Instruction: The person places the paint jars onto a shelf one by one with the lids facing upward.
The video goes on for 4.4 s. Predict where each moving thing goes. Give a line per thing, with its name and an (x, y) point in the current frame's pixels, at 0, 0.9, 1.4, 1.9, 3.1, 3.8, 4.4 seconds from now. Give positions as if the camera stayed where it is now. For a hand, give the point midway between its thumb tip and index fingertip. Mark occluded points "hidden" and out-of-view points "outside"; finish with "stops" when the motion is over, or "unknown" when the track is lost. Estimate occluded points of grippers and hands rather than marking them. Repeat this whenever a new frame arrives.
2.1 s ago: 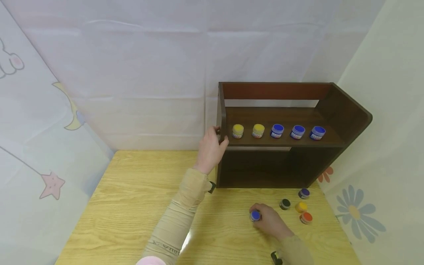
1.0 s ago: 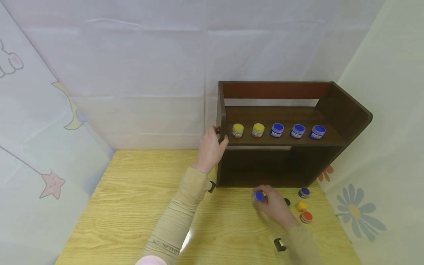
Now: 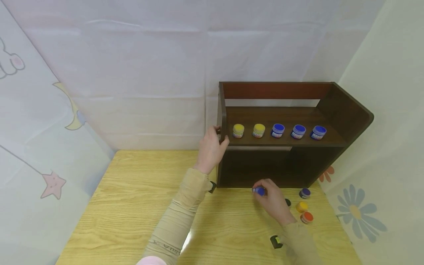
blue paint jar: (259, 191) (254, 180) (249, 172) (245, 165) (234, 167) (231, 177) (231, 177)
right hand: (258, 192) (257, 181) (252, 172) (247, 165) (237, 168) (235, 177) (234, 178)

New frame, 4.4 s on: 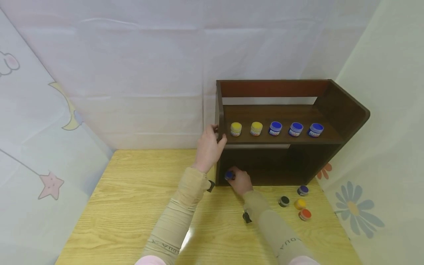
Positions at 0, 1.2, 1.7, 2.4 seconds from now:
right hand: (232, 176) (232, 173) (235, 171) (251, 163)

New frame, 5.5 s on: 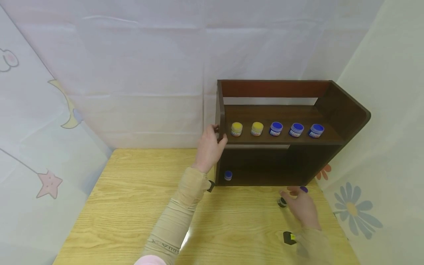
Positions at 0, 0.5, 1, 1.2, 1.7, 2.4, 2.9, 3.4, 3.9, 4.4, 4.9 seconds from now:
dark green paint jar: (282, 202) (282, 202) (280, 203) (279, 204) (279, 204) (278, 204) (279, 198) (276, 195) (272, 191) (268, 187) (268, 180)
right hand: (289, 191) (287, 193) (282, 199) (280, 202) (279, 203) (279, 203) (279, 198) (277, 193) (276, 191) (271, 187) (271, 180)

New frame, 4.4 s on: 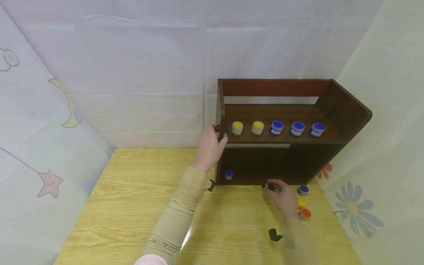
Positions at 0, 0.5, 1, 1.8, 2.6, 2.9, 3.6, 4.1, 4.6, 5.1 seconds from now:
dark green paint jar: (268, 186) (269, 179) (269, 169) (261, 162) (252, 164) (248, 166) (246, 173) stops
right hand: (272, 186) (272, 179) (271, 169) (262, 162) (254, 165) (251, 167) (250, 173) stops

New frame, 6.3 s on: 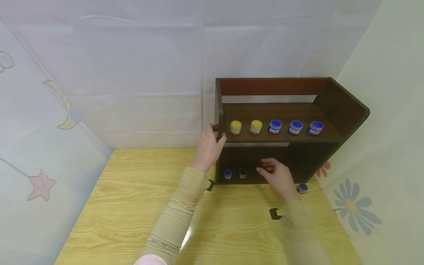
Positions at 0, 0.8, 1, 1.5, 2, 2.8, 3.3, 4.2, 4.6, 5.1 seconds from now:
right hand: (264, 166) (293, 159) (300, 160) (313, 166) (312, 182) (311, 196) (309, 204) (307, 211) (308, 211) (311, 208)

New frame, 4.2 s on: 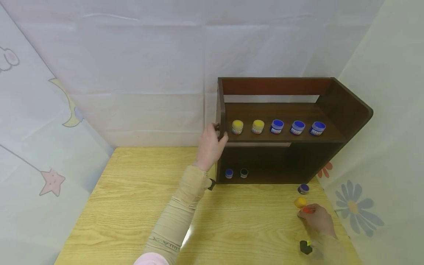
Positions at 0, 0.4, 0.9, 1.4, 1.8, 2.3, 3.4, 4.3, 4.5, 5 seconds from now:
red paint jar: (305, 211) (307, 211) (311, 209) (312, 202) (312, 195) (307, 188) (287, 178) (278, 172) (277, 170) (276, 165)
right hand: (309, 212) (309, 211) (312, 209) (315, 201) (313, 196) (309, 187) (290, 178) (282, 171) (281, 169) (278, 164)

